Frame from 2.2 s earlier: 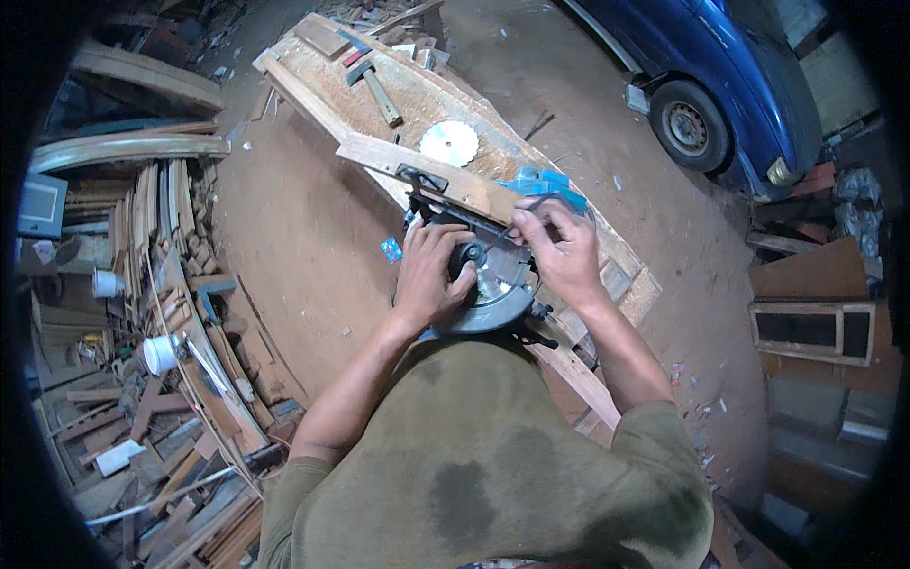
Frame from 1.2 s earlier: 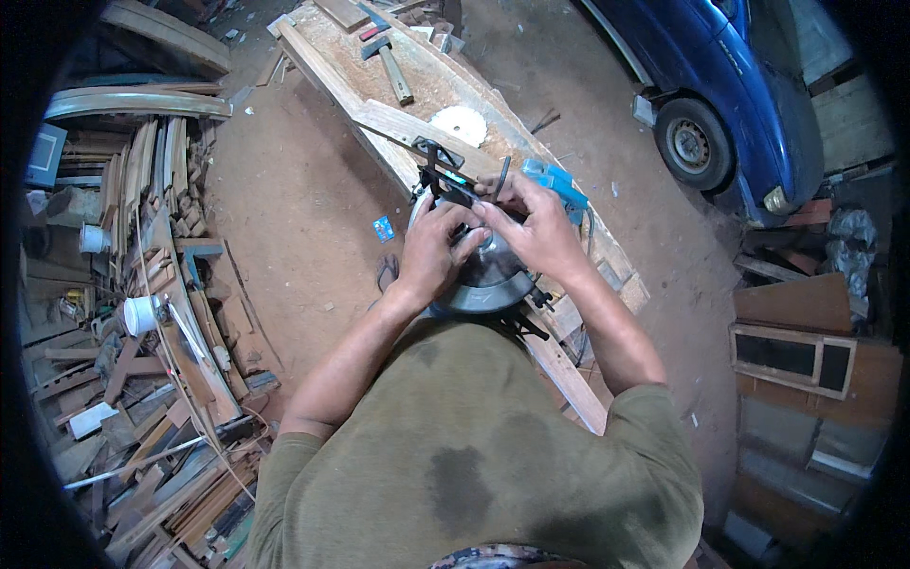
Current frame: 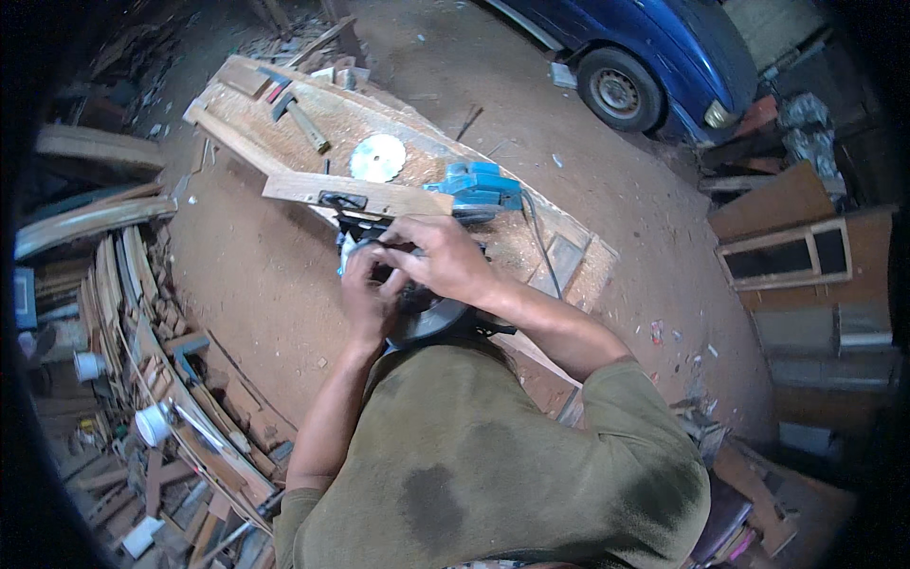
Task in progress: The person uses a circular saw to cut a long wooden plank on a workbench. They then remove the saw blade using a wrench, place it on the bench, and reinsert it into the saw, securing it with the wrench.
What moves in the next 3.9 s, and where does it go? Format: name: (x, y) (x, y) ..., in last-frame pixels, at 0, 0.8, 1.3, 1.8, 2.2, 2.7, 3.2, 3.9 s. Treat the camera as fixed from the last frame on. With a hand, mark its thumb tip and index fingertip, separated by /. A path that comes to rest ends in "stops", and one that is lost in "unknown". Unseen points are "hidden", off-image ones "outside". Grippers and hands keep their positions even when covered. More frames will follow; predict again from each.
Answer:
dark L-shaped hex wrench: (387, 245) (384, 249) (375, 245) (377, 250) (368, 252) (355, 251) (363, 253) (374, 258)
left hand: (404, 268)/(393, 257) (398, 267)/(393, 259) (400, 268)/(393, 257) (412, 277)/(398, 252) (409, 275)/(398, 251) (410, 277)/(396, 261) (410, 276)/(393, 257) (425, 270)/(388, 249)
right hand: (385, 256)/(387, 241) (387, 256)/(383, 237) (386, 253)/(386, 235) (396, 252)/(370, 229) (393, 269)/(373, 253) (369, 262)/(371, 243) (370, 259)/(373, 241) (379, 262)/(369, 249)

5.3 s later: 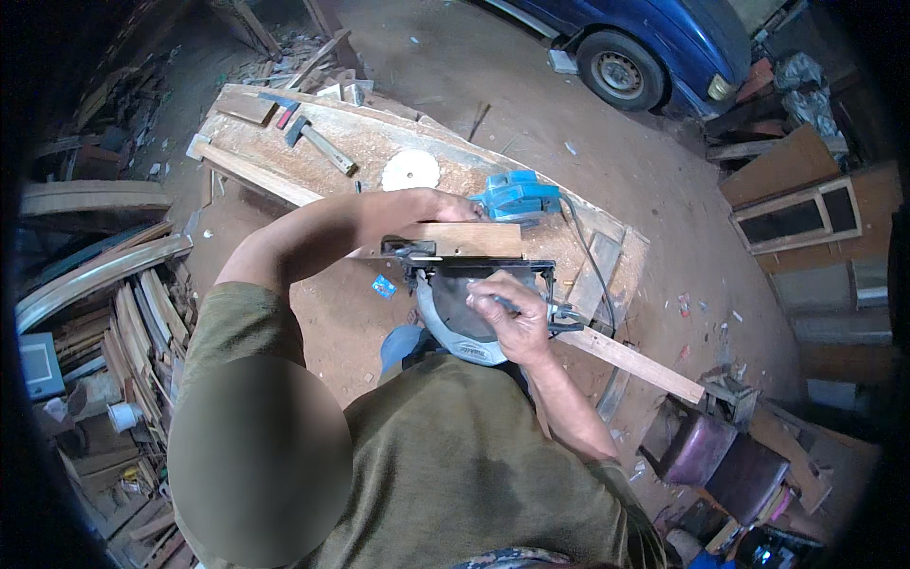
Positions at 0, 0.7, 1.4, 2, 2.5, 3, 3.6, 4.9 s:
dark L-shaped hex wrench: (500, 302) (525, 279) (487, 298) (489, 293) (486, 296) (490, 301) (487, 302) (504, 283)
left hand: (490, 239)/(494, 240) (488, 244)/(499, 240) (499, 247)/(509, 246) (506, 243)/(512, 242) (511, 246)/(516, 251) (511, 247)/(509, 252) (508, 254)/(507, 257) (497, 227)/(501, 243)
right hand: (478, 299)/(474, 286) (518, 295)/(522, 283) (495, 305)/(494, 293) (504, 302)/(502, 300) (500, 305)/(493, 296) (491, 303)/(505, 296) (484, 306)/(503, 309) (501, 288)/(519, 282)

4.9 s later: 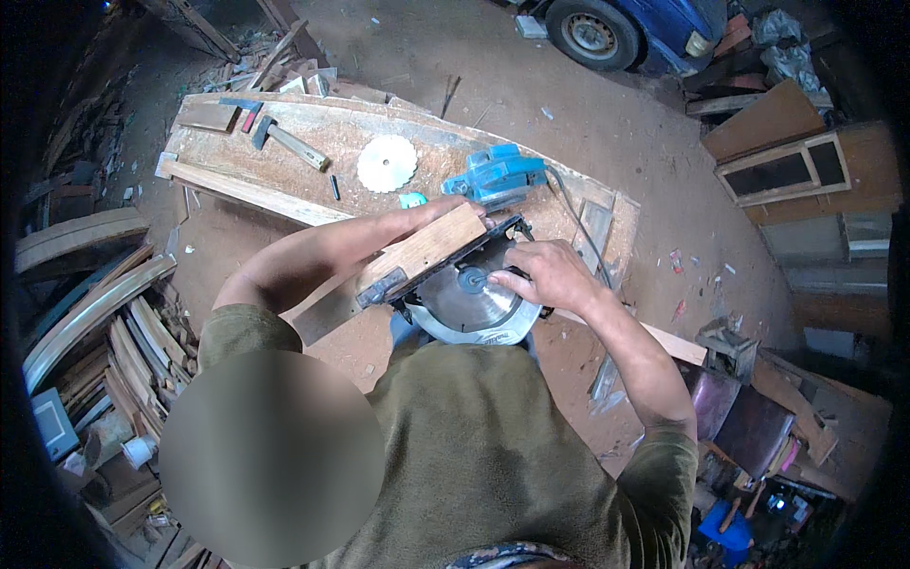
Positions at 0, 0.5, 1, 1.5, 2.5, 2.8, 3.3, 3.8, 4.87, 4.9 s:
blue and silver circular saw with wooden guide: (466, 282) (468, 283) (468, 277) (468, 272) (468, 279) (489, 328) (502, 385) (517, 425) (685, 471) (691, 467)
dark L-shaped hex wrench: (500, 273) (502, 277) (498, 278) (497, 273) (576, 171) (550, 233) (551, 240) stops
left hand: (485, 212)/(491, 228) (484, 216)/(482, 234) (492, 226)/(482, 235) (484, 203)/(484, 221) (489, 334)/(488, 313) (494, 367)/(474, 343) (509, 424)/(489, 407) (528, 463)/(519, 447) outside outside
right hand: (498, 279)/(515, 269) (495, 284)/(525, 278) (495, 280)/(522, 281) (498, 278)/(513, 275) (584, 198)/(580, 193) (562, 236)/(558, 235) (574, 365)/(572, 354) (546, 450)/(526, 448) (699, 481)/(695, 462) (706, 478)/(702, 459)

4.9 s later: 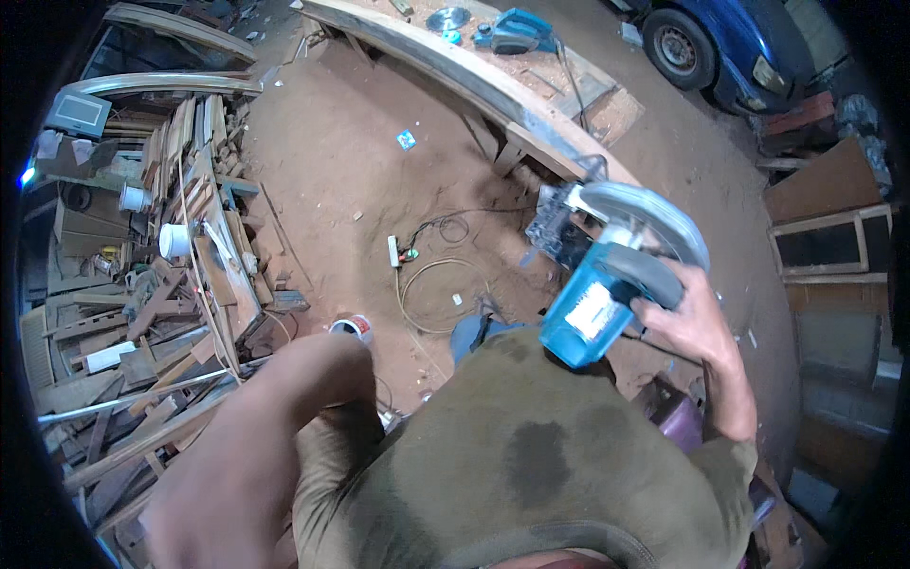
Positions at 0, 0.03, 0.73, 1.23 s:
blue and silver circular saw with wooden guide: (611, 267) (625, 269) (741, 305) (735, 328)
left hand: outside/(439, 564) outside/(475, 559) (788, 423)/(808, 402) (694, 268)/(682, 280)
right hand: (639, 309)/(634, 275) (655, 312)/(650, 278) (751, 328)/(749, 311) (739, 358)/(741, 339)

